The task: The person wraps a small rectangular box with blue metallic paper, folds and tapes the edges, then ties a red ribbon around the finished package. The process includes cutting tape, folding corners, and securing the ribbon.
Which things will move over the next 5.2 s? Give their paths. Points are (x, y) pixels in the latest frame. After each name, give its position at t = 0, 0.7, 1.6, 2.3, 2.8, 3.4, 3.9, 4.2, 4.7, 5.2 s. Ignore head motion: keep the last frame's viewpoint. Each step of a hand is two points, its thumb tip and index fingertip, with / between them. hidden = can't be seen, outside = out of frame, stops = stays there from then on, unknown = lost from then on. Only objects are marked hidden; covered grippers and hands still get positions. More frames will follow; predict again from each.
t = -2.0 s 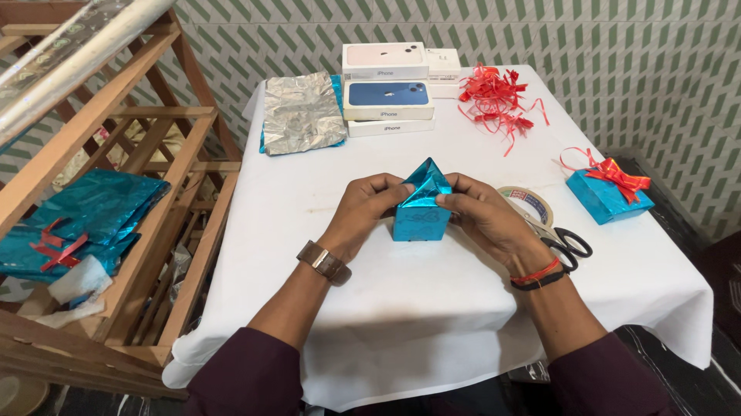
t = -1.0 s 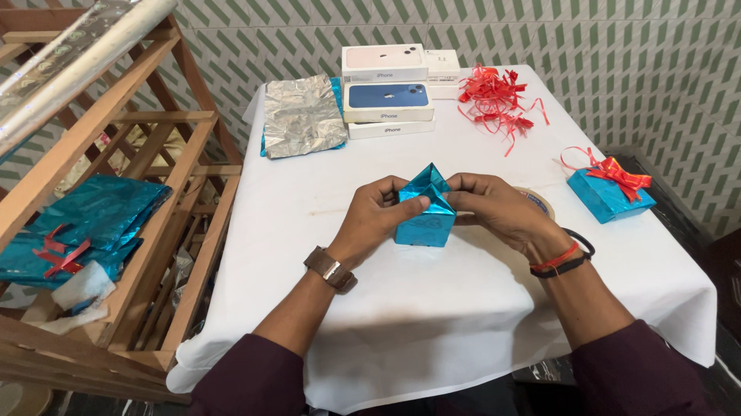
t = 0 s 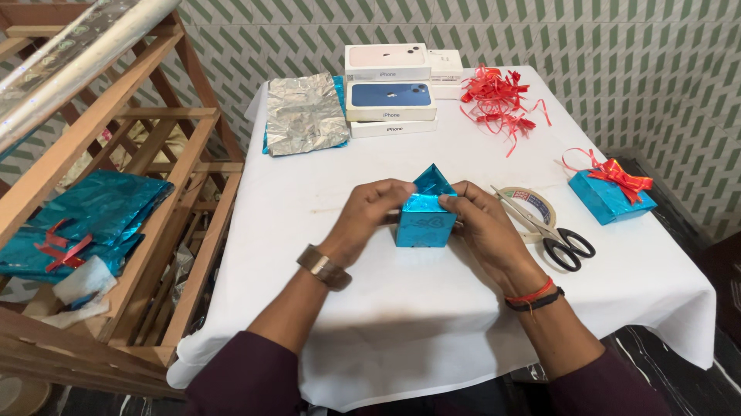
small box wrapped in blue metallic paper: (426, 216) (426, 220) (427, 220) (426, 225) (423, 227) (416, 212) (417, 201) (416, 197) (415, 193) (412, 192)
roll of clear tape: (524, 214) (524, 214) (524, 214) (524, 214) (524, 214) (524, 214) (524, 214) (513, 217) (513, 212) (468, 214)
black-handled scissors: (549, 235) (549, 235) (549, 235) (549, 235) (549, 235) (549, 235) (528, 223) (522, 220) (525, 231) (477, 249)
left hand: (406, 191)/(417, 196) (420, 196)/(413, 202) (419, 199)/(418, 201) (422, 211)/(422, 207) (418, 233)/(419, 209) (410, 216)/(423, 210) (415, 218)/(414, 221) (418, 213)/(414, 218) (415, 208)/(418, 211) (438, 227)/(436, 192)
right hand: (446, 200)/(440, 202) (440, 204)/(437, 203) (440, 199)/(436, 200) (441, 212)/(436, 207) (441, 233)/(432, 207) (436, 210)/(433, 185) (496, 198)/(502, 176) (520, 224)/(527, 204) (499, 236)/(526, 230) (465, 246)/(480, 237)

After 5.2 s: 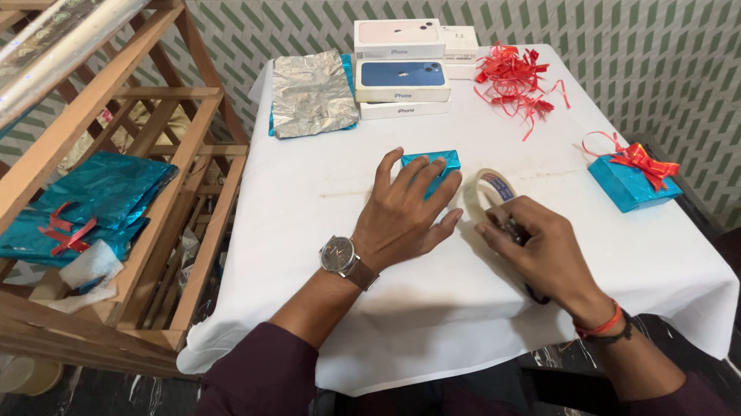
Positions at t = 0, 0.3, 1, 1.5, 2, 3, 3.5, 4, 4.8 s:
roll of clear tape: (492, 199) (485, 203) (487, 200) (491, 211) (492, 212) (493, 212) (496, 212) (494, 212) (512, 184)
black-handled scissors: (516, 236) (504, 240) (507, 235) (580, 246) (576, 219) (577, 214) (506, 259) (495, 256) (528, 232)
left hand: (456, 212)/(455, 176) (451, 212)/(446, 193) (441, 196)/(440, 191) (440, 195)/(441, 190) (442, 196)/(441, 192) (435, 193)/(442, 186) (439, 195)/(445, 189) (436, 195)/(444, 190) (451, 204)/(445, 186)
right hand: (482, 232)/(498, 223) (469, 238)/(480, 225) (483, 240)/(495, 226) (565, 200)/(552, 193) (553, 194)/(531, 204) (610, 217)/(528, 226) (554, 244)/(479, 294) (525, 243)/(476, 283) (499, 251)/(488, 240)

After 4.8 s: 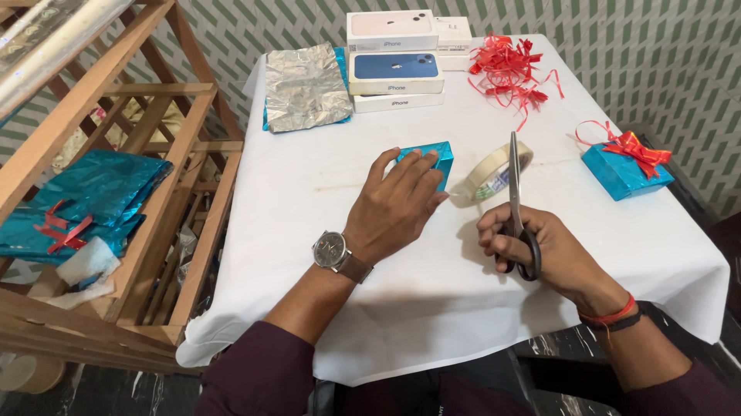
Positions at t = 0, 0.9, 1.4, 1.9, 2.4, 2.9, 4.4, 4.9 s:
roll of clear tape: (499, 172) (466, 195) (463, 210) (471, 208) (523, 178) (524, 182) (539, 182) (539, 182)
black-handled scissors: (516, 220) (510, 218) (563, 225) (546, 197) (529, 180) (534, 176) (549, 188) (549, 188)
left hand: (443, 194)/(436, 177) (458, 228)/(457, 187) (460, 234)/(437, 188) (461, 241)/(440, 197) (463, 244)/(431, 210) (460, 239)/(428, 206) (446, 218)/(429, 204) (447, 221)/(429, 205)
right hand: (491, 241)/(480, 231) (572, 219)/(476, 243) (681, 237)/(545, 261) (496, 223)/(509, 197) (535, 208)/(535, 162) (534, 215)/(544, 173) (462, 224)/(456, 214) (477, 192)/(472, 193)

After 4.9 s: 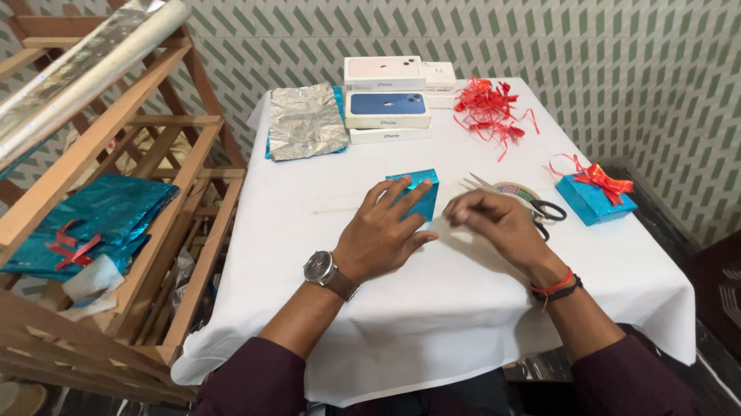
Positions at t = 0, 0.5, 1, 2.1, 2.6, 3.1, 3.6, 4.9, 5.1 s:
small box wrapped in blue metallic paper: (412, 195) (412, 201) (414, 201) (411, 202) (412, 201) (412, 202) (419, 200) (425, 185) (416, 188)
left hand: (433, 240)/(416, 225) (408, 214)/(426, 193) (412, 198)/(412, 166) (410, 196)/(413, 183) (406, 199)/(414, 184) (412, 190)/(407, 175) (413, 199)/(410, 172) (398, 191)/(403, 161) (394, 185)/(396, 166)
right hand: (460, 213)/(456, 215) (434, 179)/(438, 155) (431, 185)/(432, 174) (426, 199)/(422, 187) (426, 204)/(424, 195) (425, 208)/(430, 185) (423, 197)/(436, 165) (432, 206)/(439, 177) (427, 217)/(429, 190)

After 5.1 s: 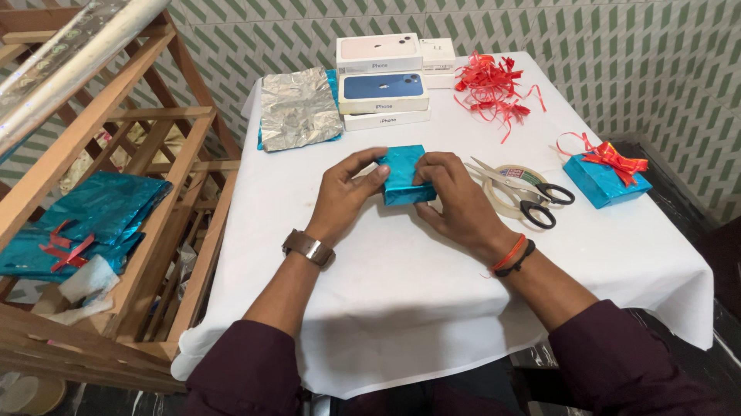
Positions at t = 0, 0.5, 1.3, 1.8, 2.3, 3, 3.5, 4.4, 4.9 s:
small box wrapped in blue metallic paper: (406, 174) (398, 182) (411, 191) (407, 180) (409, 193) (398, 198) stops
red ribbon bow: hidden hidden hidden hidden hidden hidden hidden (472, 134) (487, 131)
tangled bunch of red ribbons: (491, 87) (491, 87) (491, 87) (491, 87) (491, 87) (491, 87) (491, 87) (464, 107) (470, 108)
left hand: (384, 172)/(386, 153) (377, 173)/(379, 148) (403, 195)/(403, 165) (386, 181)/(392, 163) (397, 186)/(400, 171) (386, 182)/(383, 179) (386, 181)/(382, 179) (387, 179)/(384, 176) (386, 176)/(383, 173)
right hand: (419, 206)/(420, 177) (395, 227)/(393, 176) (392, 243)/(410, 152) (397, 223)/(420, 143) (392, 239)/(403, 156) (479, 140)/(496, 126) (458, 142)/(470, 102) (476, 149)/(473, 136) (504, 135)/(495, 138)

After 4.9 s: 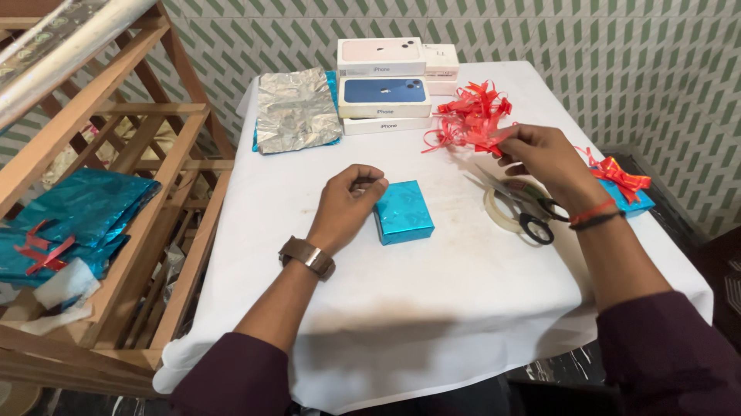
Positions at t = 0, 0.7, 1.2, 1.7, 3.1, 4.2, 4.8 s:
red ribbon bow: (487, 139) (425, 175) (385, 147) (380, 147) (396, 163) (386, 163) (391, 167)
tangled bunch of red ribbons: (470, 114) (474, 114) (471, 110) (480, 94) (481, 105) stops
left hand: (385, 184)/(381, 181) (425, 199)/(421, 162) (374, 157)/(381, 153) (370, 159)/(377, 152) (391, 180)/(394, 164) (383, 170)/(383, 162) (387, 179)/(386, 172)
right hand: (504, 143)/(495, 146) (443, 188)/(438, 176) (438, 152)/(439, 148) (450, 132)/(449, 117) (419, 158)/(416, 147) (419, 155)/(421, 141) (409, 170)/(410, 165)

